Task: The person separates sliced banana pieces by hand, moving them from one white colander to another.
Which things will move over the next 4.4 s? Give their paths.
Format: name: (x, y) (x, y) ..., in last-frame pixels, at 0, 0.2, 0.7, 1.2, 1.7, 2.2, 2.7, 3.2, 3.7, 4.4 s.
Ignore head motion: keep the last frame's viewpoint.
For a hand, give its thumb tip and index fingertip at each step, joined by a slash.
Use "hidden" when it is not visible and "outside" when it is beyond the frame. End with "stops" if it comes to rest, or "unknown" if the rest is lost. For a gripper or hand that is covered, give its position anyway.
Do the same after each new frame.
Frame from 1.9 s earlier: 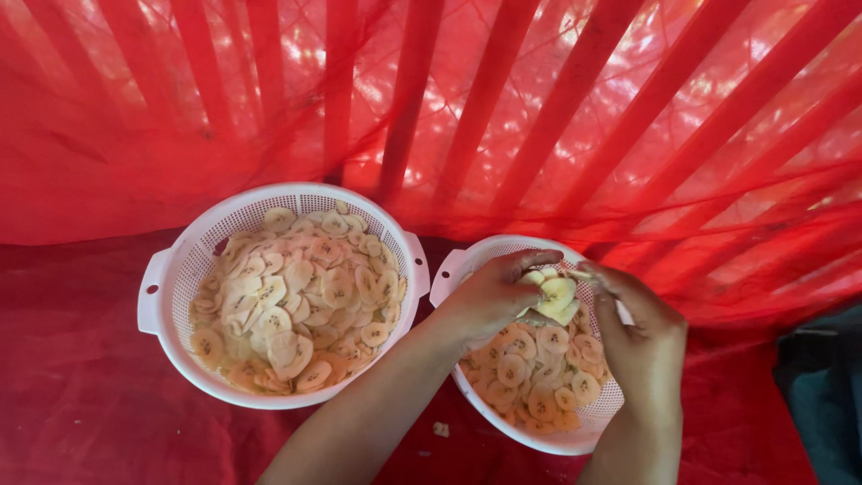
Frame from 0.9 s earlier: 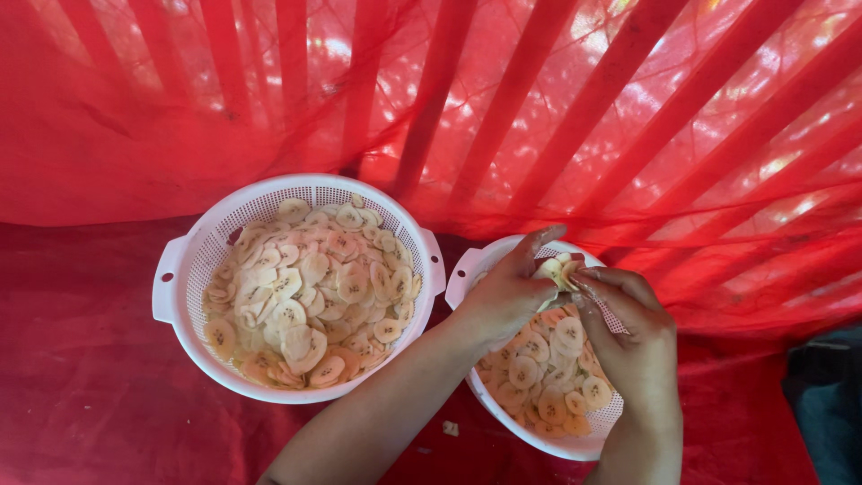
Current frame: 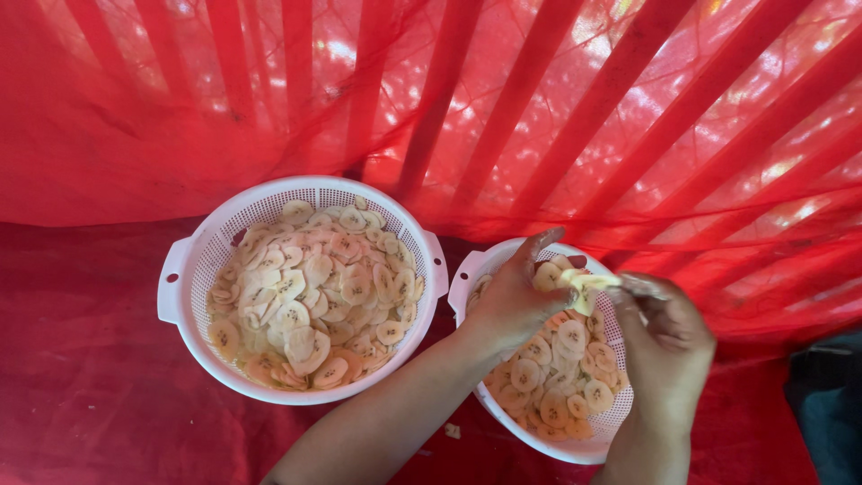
clump of banana slices: (563, 283) (563, 277) (569, 269) (563, 273) (552, 278) (567, 273) (553, 275) (554, 279) (540, 253) hidden
left hand: (574, 295)/(561, 233) (572, 285)/(553, 229) (579, 278)/(557, 226) (586, 287)/(559, 232) (523, 235)/(559, 237) (545, 250)/(557, 231) (574, 287)/(568, 254) (555, 279)/(549, 253) (546, 266)/(545, 224) (508, 292)/(511, 241)
right hand: (618, 294)/(630, 274) (662, 282)/(675, 276) (620, 296)/(630, 273) (613, 294)/(620, 267) (579, 310)/(587, 281) (615, 291)/(619, 277) (629, 286)/(636, 276) (637, 279)/(647, 268) (599, 286)/(602, 265) (607, 291)/(608, 273)

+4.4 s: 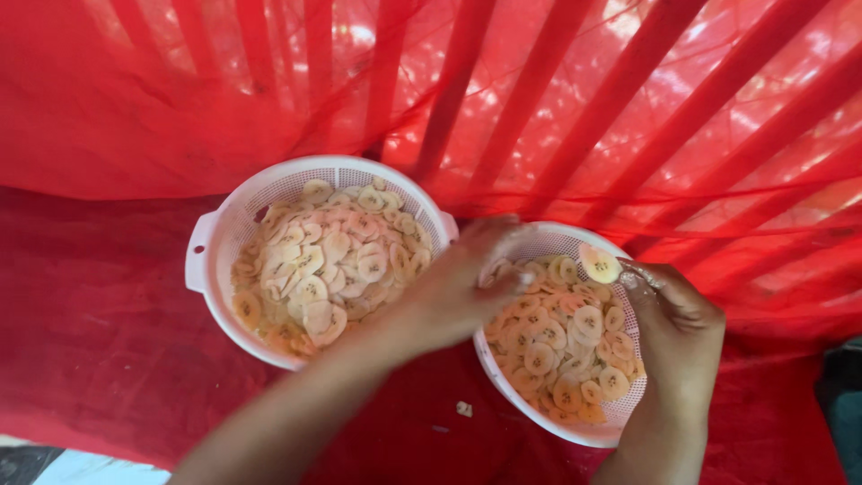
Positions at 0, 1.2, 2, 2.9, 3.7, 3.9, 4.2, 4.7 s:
clump of banana slices: hidden hidden (577, 258) (594, 251) (586, 243) (586, 239) (593, 242) (611, 249)
left hand: (525, 278)/(530, 226) (329, 330)/(346, 332) (578, 269)/(587, 235) (594, 282)/(595, 216) (575, 242)/(587, 214) (575, 239)/(585, 215) (573, 240)/(596, 224) (597, 262)/(610, 243)
right hand: (629, 282)/(631, 263) (618, 281)/(614, 263) (590, 303)/(598, 264) (608, 296)/(612, 260) (605, 292)/(608, 266) (666, 284)/(672, 268) (618, 284)/(631, 260) (619, 283)/(628, 259)

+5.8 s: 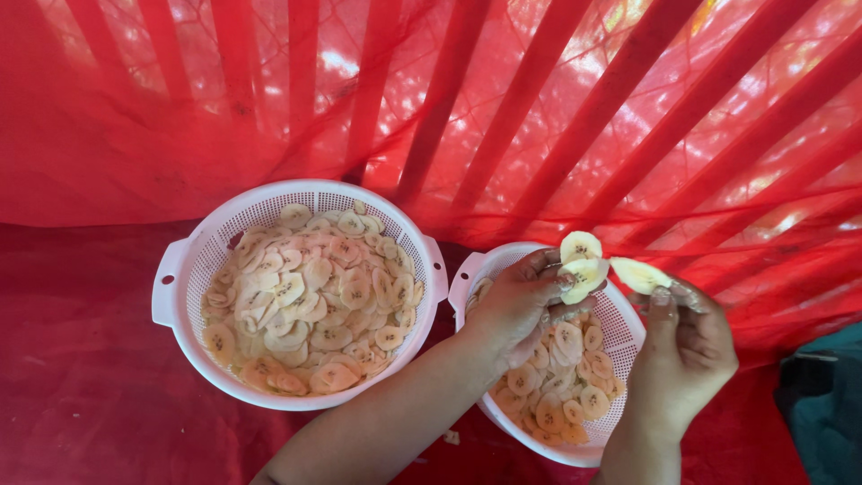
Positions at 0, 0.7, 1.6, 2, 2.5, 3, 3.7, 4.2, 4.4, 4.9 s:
clump of banana slices: (580, 267) (579, 266) (583, 271) (587, 293) (569, 275) (565, 270) (571, 286) (576, 295) (579, 301) hidden
left hand: (571, 272)/(581, 259) (561, 262)/(580, 257) (574, 284)/(586, 262) (566, 300)/(585, 278) (551, 279)/(565, 254) (552, 281)/(574, 249) (559, 292)/(577, 263) (566, 294)/(579, 240) (565, 292)/(576, 238) (509, 231)/(510, 188)
right hand: (661, 293)/(665, 286) (624, 288)/(631, 268) (666, 284)/(673, 270) (629, 283)/(616, 264) (669, 280)/(672, 267) (563, 311)/(571, 271) (645, 287)/(650, 280) (584, 306)/(591, 267) (589, 301)/(590, 279) (579, 292)/(571, 276)

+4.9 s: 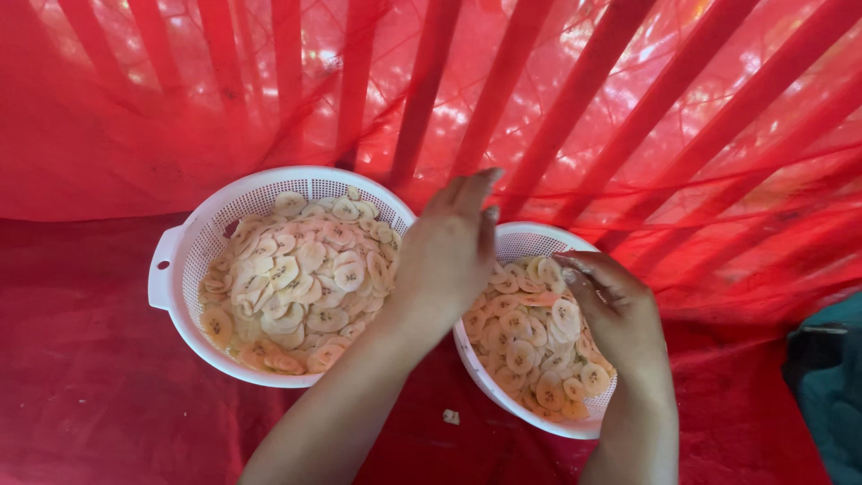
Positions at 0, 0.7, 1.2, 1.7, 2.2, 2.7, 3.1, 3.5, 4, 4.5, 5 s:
clump of banana slices: hidden hidden hidden hidden hidden (262, 235) (262, 229) (259, 232) (278, 204) (280, 210) (262, 189)
left hand: (491, 212)/(492, 169) (320, 240)/(303, 223) (319, 264)/(307, 229) (300, 237)/(276, 211) (280, 240)/(245, 230) (276, 228)/(240, 232) (279, 236)/(258, 238) (270, 228)/(274, 223) (299, 230)/(269, 191) (299, 243)/(281, 189) (284, 208)/(281, 169)
right hand: (569, 273)/(561, 257) (564, 276)/(559, 258) (562, 277)/(555, 257) (563, 274)/(556, 256) (562, 277)/(554, 259) (560, 278)/(552, 260) (557, 280)/(550, 261) (558, 281)/(549, 259) (552, 286)/(543, 261) (545, 283)/(537, 260) (545, 282)/(538, 258)

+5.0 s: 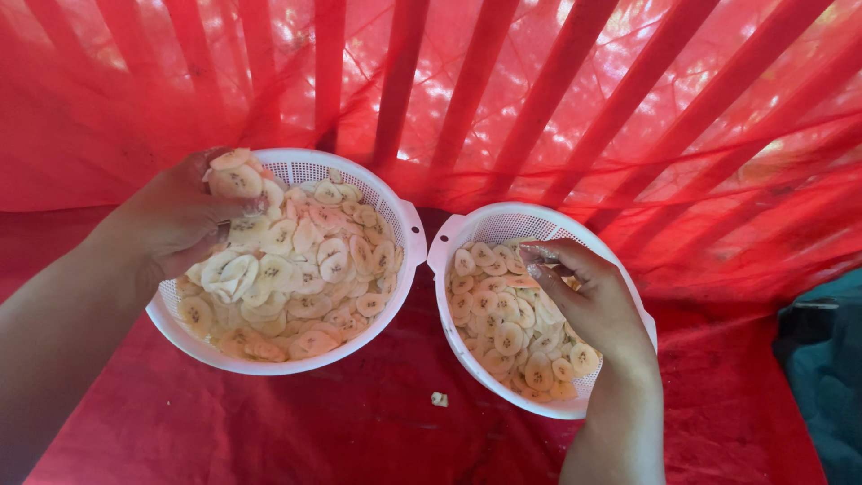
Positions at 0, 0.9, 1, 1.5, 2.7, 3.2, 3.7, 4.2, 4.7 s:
clump of banana slices: (238, 181) (538, 232) (538, 232) (539, 267) (535, 238) (515, 229) (520, 234) (533, 237) (539, 247)
left hand: (261, 199)/(259, 160) (532, 226)/(531, 193) (521, 220)/(528, 192) (541, 248)/(554, 232) (524, 242)/(528, 208) (504, 231)/(492, 186) (513, 243)/(497, 191) (518, 250)/(505, 194) (535, 257)/(531, 202)
right hand: (531, 269)/(524, 244) (596, 238)/(590, 214) (578, 247)/(580, 218) (557, 268)/(559, 225) (533, 279)/(541, 252) (542, 277)/(540, 245) (538, 286)/(534, 253) (617, 246)/(622, 225) (556, 264)/(568, 232)

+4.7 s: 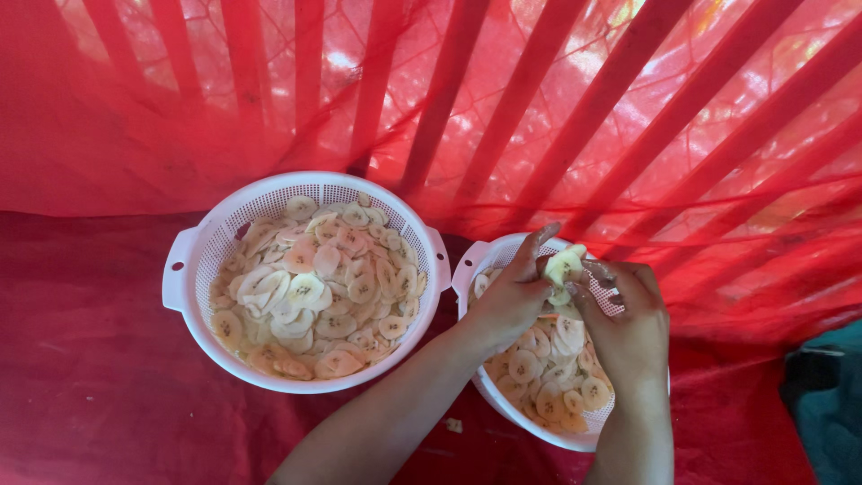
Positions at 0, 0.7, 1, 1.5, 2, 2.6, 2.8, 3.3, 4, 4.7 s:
clump of banana slices: (563, 272) (566, 279) (566, 281) (551, 271) (557, 272) (546, 256) (550, 259) (552, 256) (584, 278) (559, 261)
banana slice: hidden (644, 272) (627, 279) (618, 283) hidden hidden hidden hidden hidden hidden
left hand: (559, 282)/(555, 229) (549, 290)/(551, 229) (551, 291)/(549, 224) (538, 282)/(526, 214) (551, 283)/(532, 216) (543, 267)/(519, 202) (547, 269)/(522, 202) (560, 266)/(560, 230) (570, 282)/(564, 241) (535, 250)/(539, 233)
right hand: (580, 290)/(594, 260) (626, 275)/(634, 256) (605, 281)/(622, 255) (593, 287)/(637, 247) (585, 290)/(600, 256) (597, 286)/(601, 262) (582, 294)/(590, 267) (611, 280)/(615, 258) (624, 280)/(634, 263) (561, 306)/(563, 275)

